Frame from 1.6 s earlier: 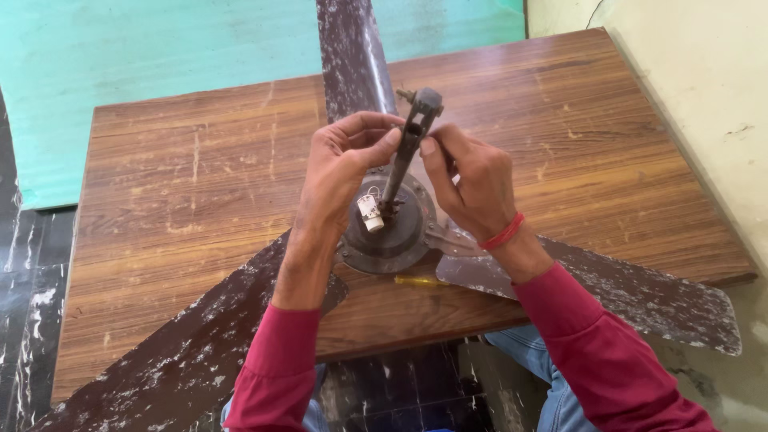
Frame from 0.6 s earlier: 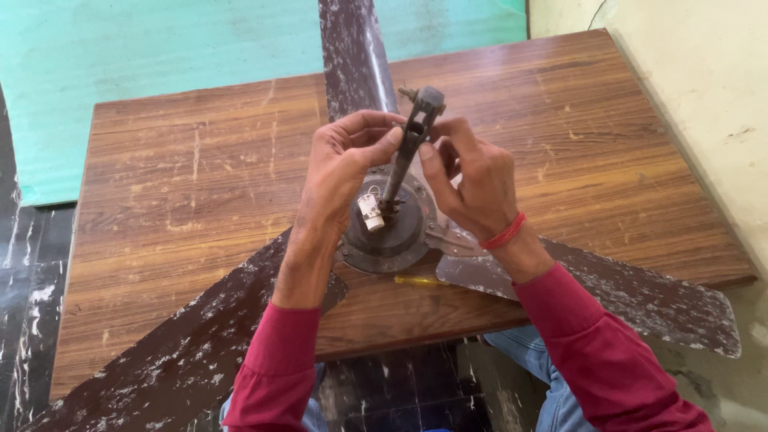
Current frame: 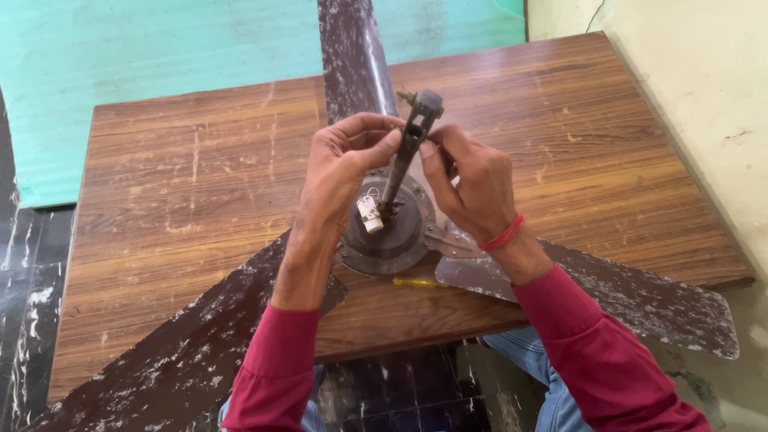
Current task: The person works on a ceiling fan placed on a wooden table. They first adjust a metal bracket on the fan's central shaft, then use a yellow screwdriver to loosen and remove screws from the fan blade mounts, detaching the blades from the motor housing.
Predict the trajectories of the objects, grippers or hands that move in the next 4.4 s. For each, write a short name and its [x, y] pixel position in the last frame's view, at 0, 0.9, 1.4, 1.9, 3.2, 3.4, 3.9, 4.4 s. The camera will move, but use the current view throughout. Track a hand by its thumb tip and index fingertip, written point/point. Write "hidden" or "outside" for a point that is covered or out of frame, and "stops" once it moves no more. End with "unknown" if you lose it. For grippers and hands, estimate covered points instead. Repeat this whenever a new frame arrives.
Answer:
right hand: [424, 142]/[427, 145] [427, 143]/[430, 146] [424, 149]/[429, 143] [424, 146]/[426, 146] [415, 154]/[418, 148] stops

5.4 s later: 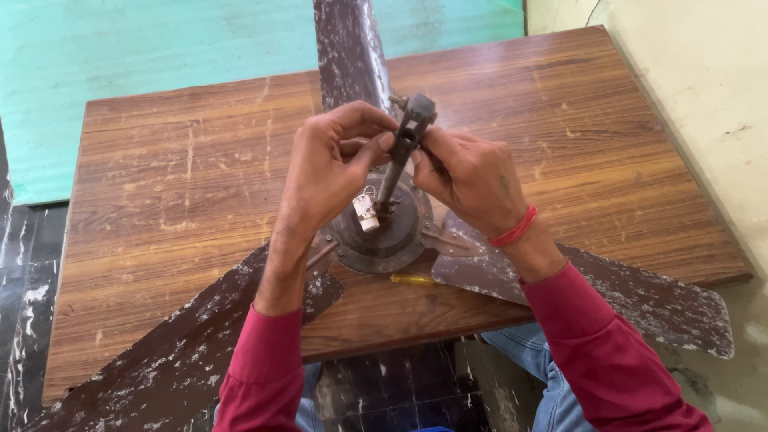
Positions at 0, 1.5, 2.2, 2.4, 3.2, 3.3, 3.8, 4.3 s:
left hand: [384, 137]/[394, 127] [382, 122]/[393, 116] [388, 123]/[397, 115] [389, 122]/[398, 113] [383, 124]/[388, 126] [383, 126]/[388, 127] [380, 130]/[394, 124] [393, 129]/[394, 125]
right hand: [411, 153]/[416, 142] [416, 137]/[426, 142] [416, 135]/[425, 133] [415, 135]/[421, 133] [415, 138]/[419, 139] stops

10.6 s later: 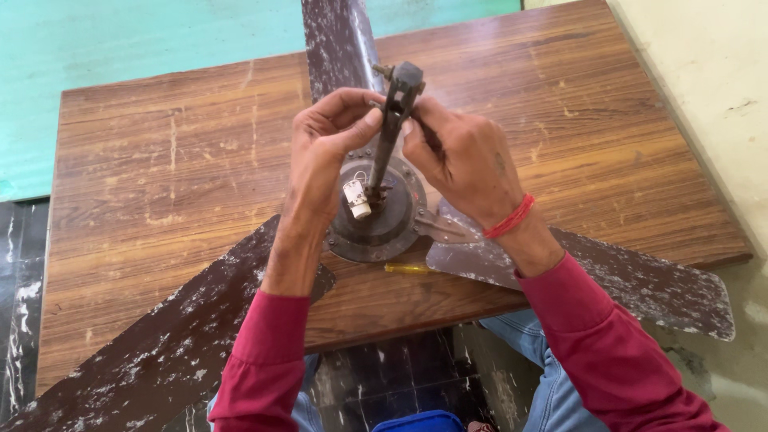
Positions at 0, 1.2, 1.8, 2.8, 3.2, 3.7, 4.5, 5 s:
brown three-blade ceiling fan: [376, 212] [375, 213] [374, 213] [372, 211] [372, 211] [365, 207] [371, 197] [363, 193]
left hand: [377, 117]/[379, 104] [375, 114]/[375, 106] [375, 118]/[378, 107] [375, 111]/[379, 98] [374, 107]/[381, 100] [375, 125]/[381, 126] [394, 231]/[366, 182] [388, 243]/[388, 207]
right hand: [409, 124]/[407, 119] [404, 126]/[404, 118] [409, 126]/[401, 114] [404, 119]/[400, 115] [401, 124]/[404, 120] [406, 178]/[422, 177] [456, 225]/[452, 217] [407, 284]/[389, 272]

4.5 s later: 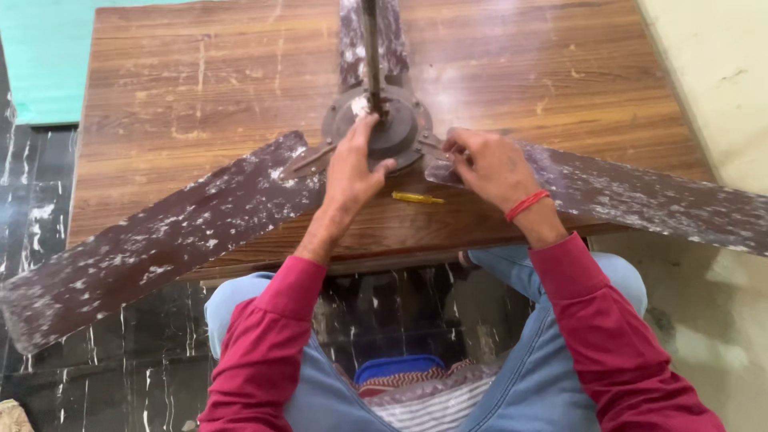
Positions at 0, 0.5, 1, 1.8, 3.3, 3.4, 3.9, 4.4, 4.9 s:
yellow screwdriver: [416, 198] [407, 202] [400, 204] [436, 128] [454, 107] [455, 107] [453, 115] stops
left hand: [394, 163]/[374, 113] [387, 176]/[391, 140] [393, 168]/[386, 152] [408, 146]/[360, 83] [431, 176]/[383, 93] stops
right hand: [450, 155]/[447, 148] [401, 212]/[385, 200] [419, 221]/[410, 201] [438, 128]/[438, 112] [452, 108]/[452, 72] [456, 107]/[455, 72] [457, 117]/[445, 88] [453, 119]/[439, 90] [453, 121]/[438, 92]

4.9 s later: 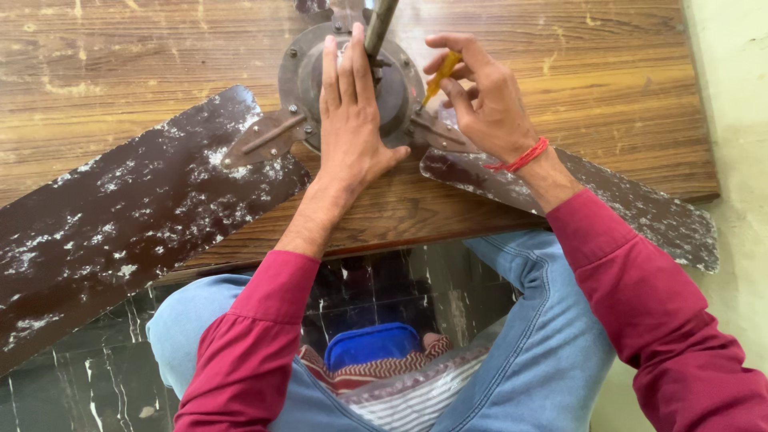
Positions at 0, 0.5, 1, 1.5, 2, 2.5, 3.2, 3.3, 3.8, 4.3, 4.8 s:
right hand: [444, 82]/[428, 42] [439, 75]/[427, 41] [439, 67]/[443, 45] [439, 71]/[435, 53] [440, 61]/[432, 41] [445, 60]/[454, 47] [453, 57]/[456, 50] [453, 58]/[458, 50] [456, 57]/[455, 46] [449, 59]/[453, 49] [449, 60]/[450, 47]

